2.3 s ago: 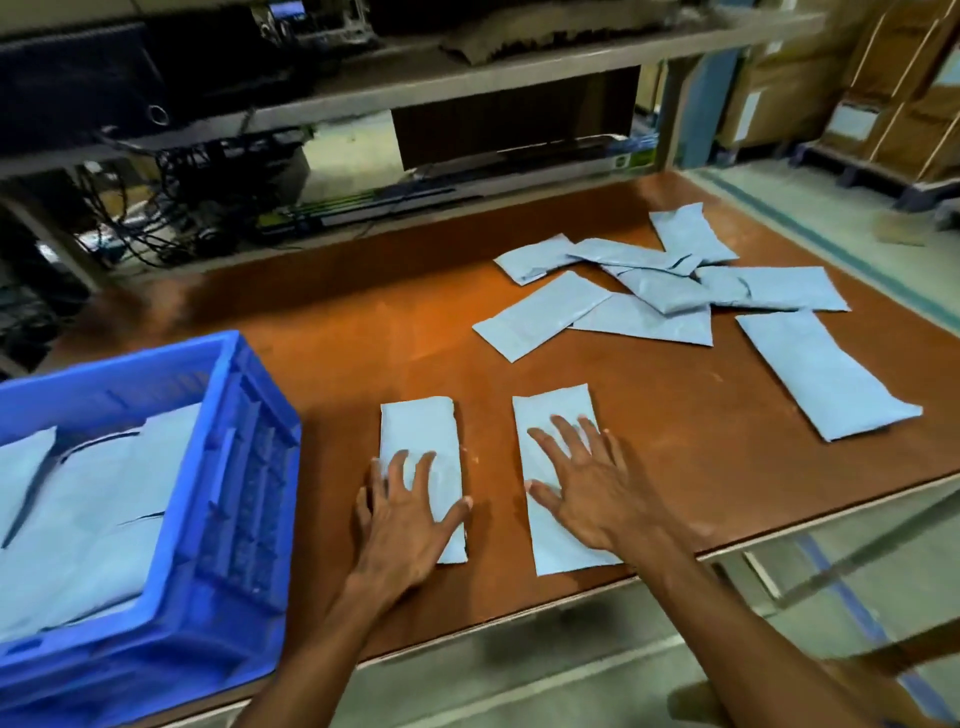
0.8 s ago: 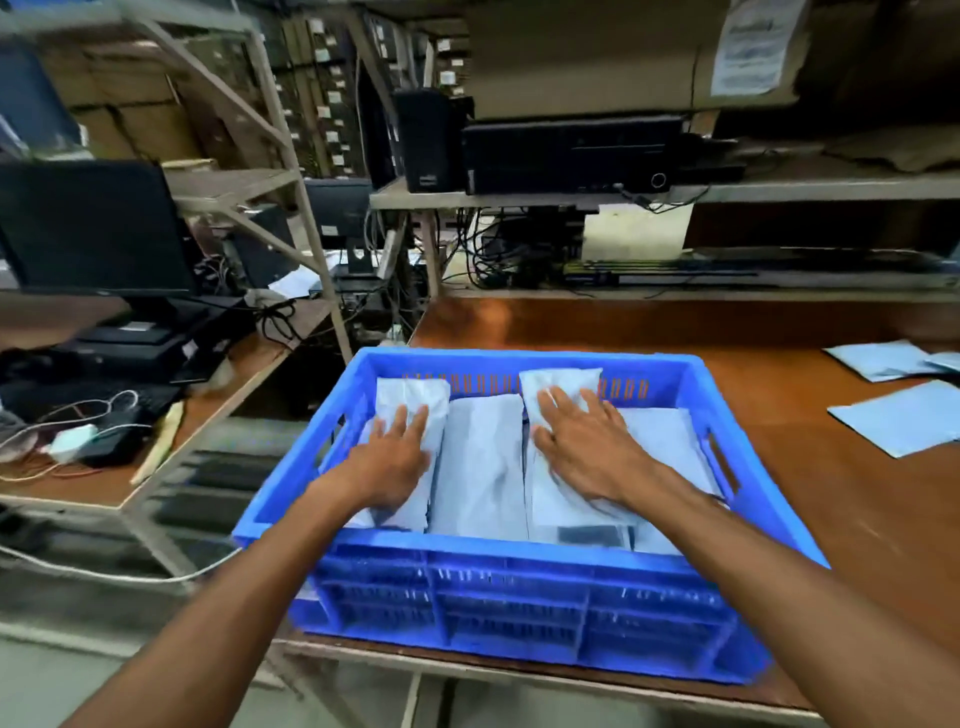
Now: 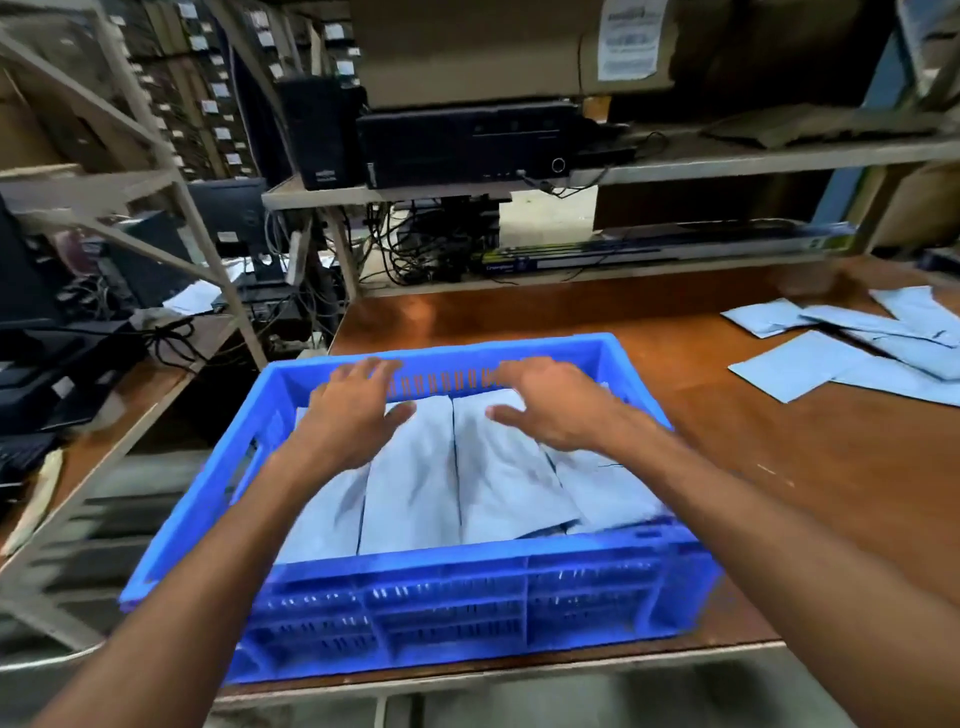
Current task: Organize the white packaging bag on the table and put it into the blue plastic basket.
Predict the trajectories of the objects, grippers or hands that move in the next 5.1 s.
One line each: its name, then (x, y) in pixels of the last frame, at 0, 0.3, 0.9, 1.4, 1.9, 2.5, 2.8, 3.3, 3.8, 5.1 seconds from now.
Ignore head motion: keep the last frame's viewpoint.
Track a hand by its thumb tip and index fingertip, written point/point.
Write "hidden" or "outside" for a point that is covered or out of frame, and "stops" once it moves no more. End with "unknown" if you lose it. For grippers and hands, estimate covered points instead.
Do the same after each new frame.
white packaging bag: (798, 365) (798, 365) (798, 365) (784, 371) (732, 454) (702, 475) (693, 478) (661, 489) (565, 314) (394, 466)
white packaging bag with black stripe: (900, 381) (900, 381) (900, 381) (900, 381) (885, 456) (870, 479) stops
white packaging bag: (918, 354) (918, 354) (918, 354) (898, 367) (835, 434) (838, 452) (824, 455) (836, 449) (732, 297) (512, 457)
left hand: (416, 400)/(396, 365) (715, 353)/(701, 315) (854, 415)/(832, 389) (832, 396)/(809, 366) (804, 469)/(758, 440) (769, 470)/(722, 434) (782, 455)/(737, 438) (725, 506)/(710, 469) (620, 310)/(622, 265) (526, 372)/(504, 352)
right hand: (487, 403)/(488, 377) (775, 306)/(762, 293) outside (904, 381)/(898, 361) (864, 463)/(843, 450) (842, 470)/(822, 428) (822, 469)/(808, 436) (850, 452)/(815, 432) (754, 308)/(747, 260) (612, 373)/(598, 345)

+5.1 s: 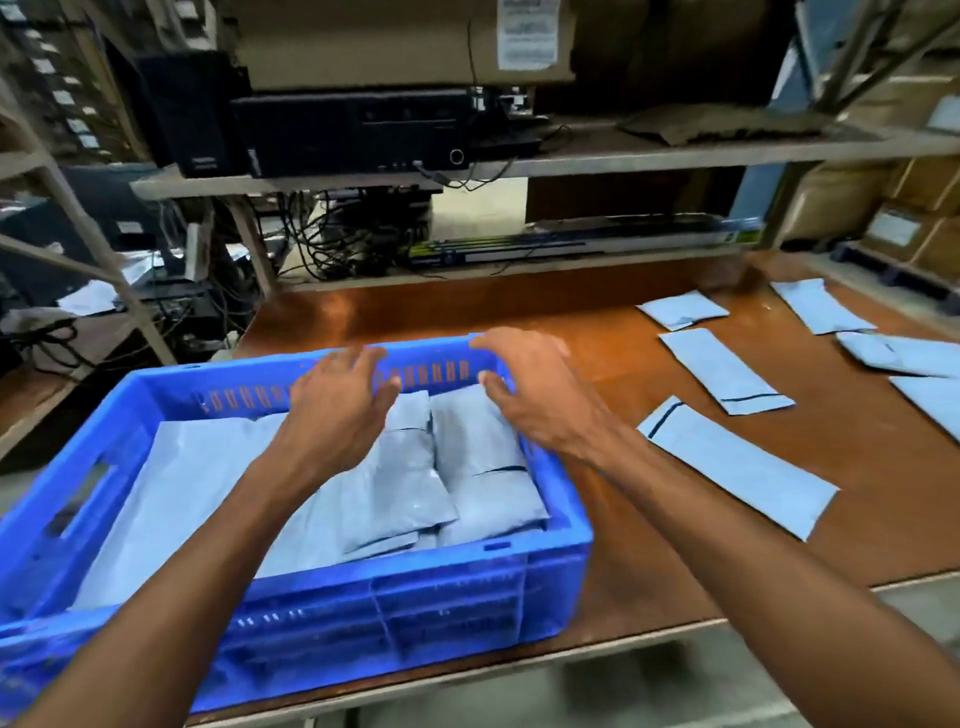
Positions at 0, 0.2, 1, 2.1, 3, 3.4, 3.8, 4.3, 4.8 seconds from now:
white packaging bag with black stripe: (738, 464) (738, 464) (685, 461) (603, 471) (287, 313) (211, 476) (207, 499) (167, 470) (167, 470)
white packaging bag with black stripe: (723, 371) (723, 371) (723, 367) (744, 461) (464, 346) (269, 448) (293, 487) (284, 488) (284, 488)
left hand: (397, 376)/(383, 354) (619, 384)/(600, 353) (725, 472)/(702, 430) (663, 459)/(632, 433) (266, 430)/(282, 346) (189, 490)/(198, 458) (225, 483)/(227, 438) (341, 375)/(340, 352) (763, 430)/(747, 415)
right hand: (484, 375)/(474, 346) (691, 400)/(682, 381) (743, 396)/(740, 374) (732, 453)/(713, 431) (447, 351)/(431, 317) (233, 445)/(256, 412) (235, 484)/(271, 426) (396, 358)/(395, 345) (864, 436)/(844, 427)

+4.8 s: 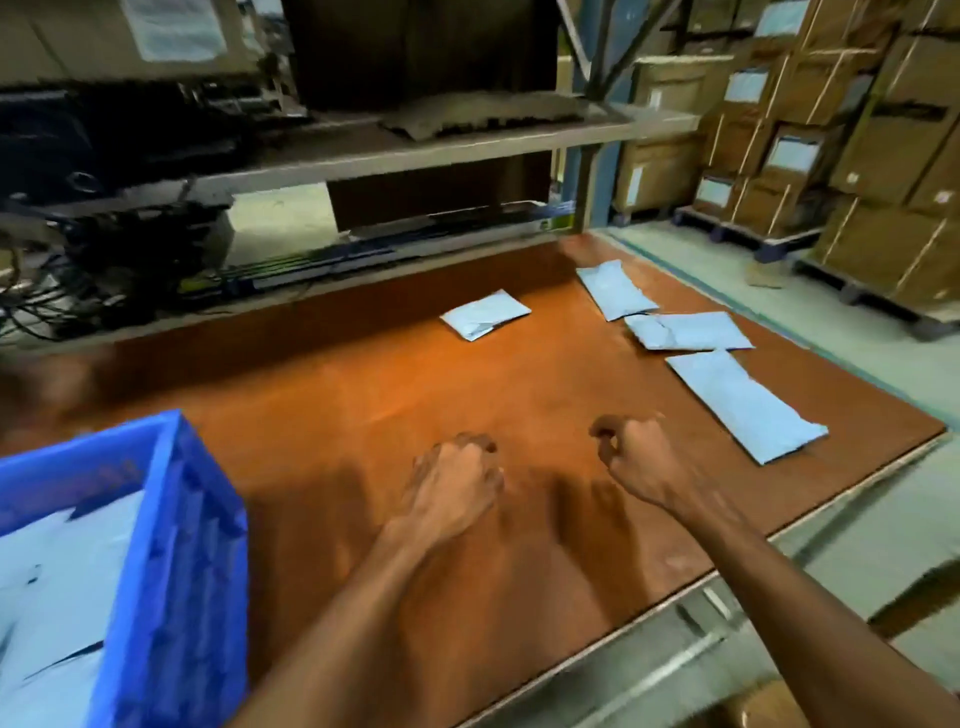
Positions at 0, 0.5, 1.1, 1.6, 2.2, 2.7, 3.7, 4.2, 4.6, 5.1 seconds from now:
small white packaging bag: (485, 314) (485, 314) (487, 323) (451, 448) (423, 483) (343, 565) (340, 647) outside outside outside
white packaging bag: (615, 290) (615, 290) (585, 296) (483, 404) (400, 448) stops
white packaging bag with creased flap: (687, 330) (687, 330) (670, 336) (592, 435) (588, 454) (504, 564) (503, 598) outside (76, 608) (66, 632)
long white packaging bag: (744, 404) (744, 404) (744, 404) (744, 404) (667, 399) (528, 454) stops
left hand: (500, 468)/(493, 448) (521, 361)/(504, 335) (518, 339)/(492, 327) (488, 466)/(460, 462) (458, 496)/(435, 463) (390, 553)/(348, 519) (377, 627)/(362, 570) outside outside outside
right hand: (608, 447)/(595, 437) (623, 327)/(633, 302) (581, 329)/(589, 316) (523, 475)/(505, 447) (632, 393)/(633, 384) (460, 514)/(469, 474) (445, 595)/(464, 539) outside outside/(56, 546) outside/(46, 536)

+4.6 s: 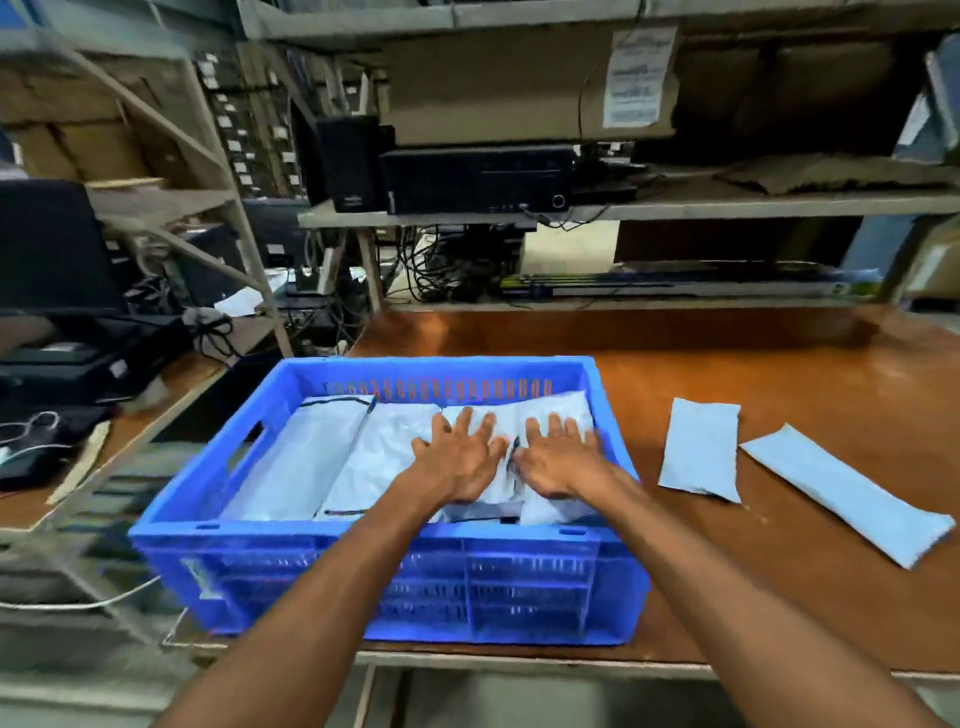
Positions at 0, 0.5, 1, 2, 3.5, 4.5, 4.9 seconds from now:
blue plastic basket: (398, 495) (398, 495) (398, 495) (398, 495) (398, 495) (444, 507) (451, 506)
white packaging bag: (701, 447) (701, 447) (696, 441) (650, 543) (366, 447) outside outside
long white packaging bag: (845, 492) (845, 492) (826, 484) (795, 574) (427, 459) hidden hidden
left hand: (502, 435)/(489, 412) (505, 425)/(490, 393) (775, 480)/(748, 441) (757, 549)/(718, 513) (345, 470)/(354, 443) (265, 441)/(262, 396) (256, 431)/(267, 387)
right hand: (518, 448)/(534, 415) (529, 434)/(535, 407) (812, 474)/(798, 452) (775, 544)/(768, 508) (352, 452)/(388, 429) (593, 440)/(595, 396) (588, 440)/(596, 386)

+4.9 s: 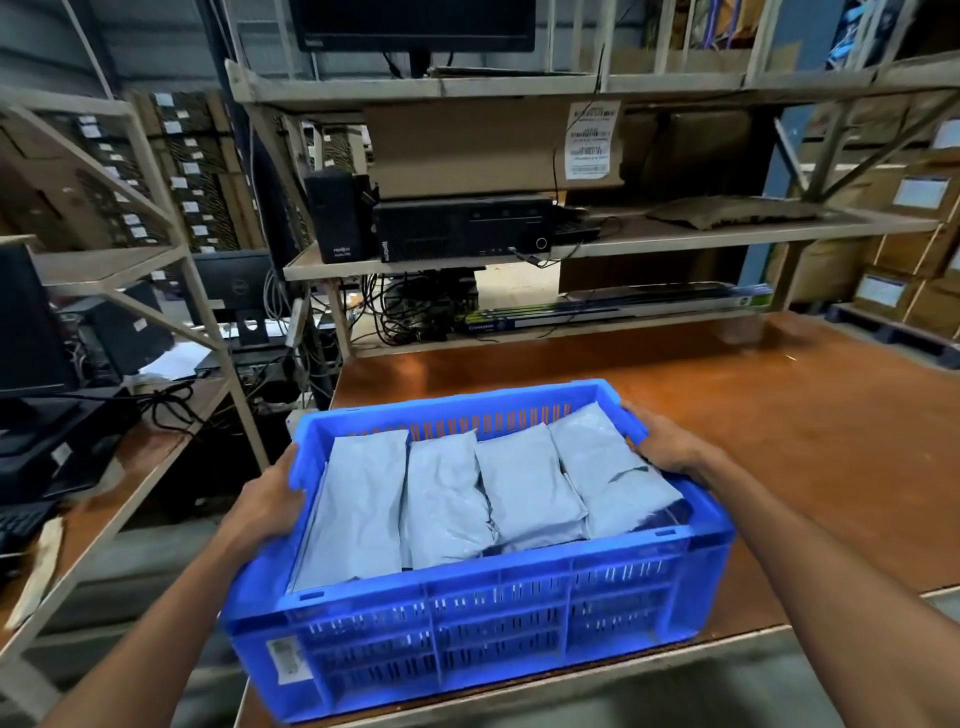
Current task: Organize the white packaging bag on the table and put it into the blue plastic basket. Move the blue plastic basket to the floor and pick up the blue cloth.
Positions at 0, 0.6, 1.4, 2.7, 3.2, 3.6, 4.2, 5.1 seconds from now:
blue plastic basket: (480, 540) (749, 546) hidden outside outside outside stops
left hand: (297, 493)/(297, 446) (528, 435)/(529, 378) outside outside outside outside outside outside
right hand: (629, 450)/(621, 402) outside unknown

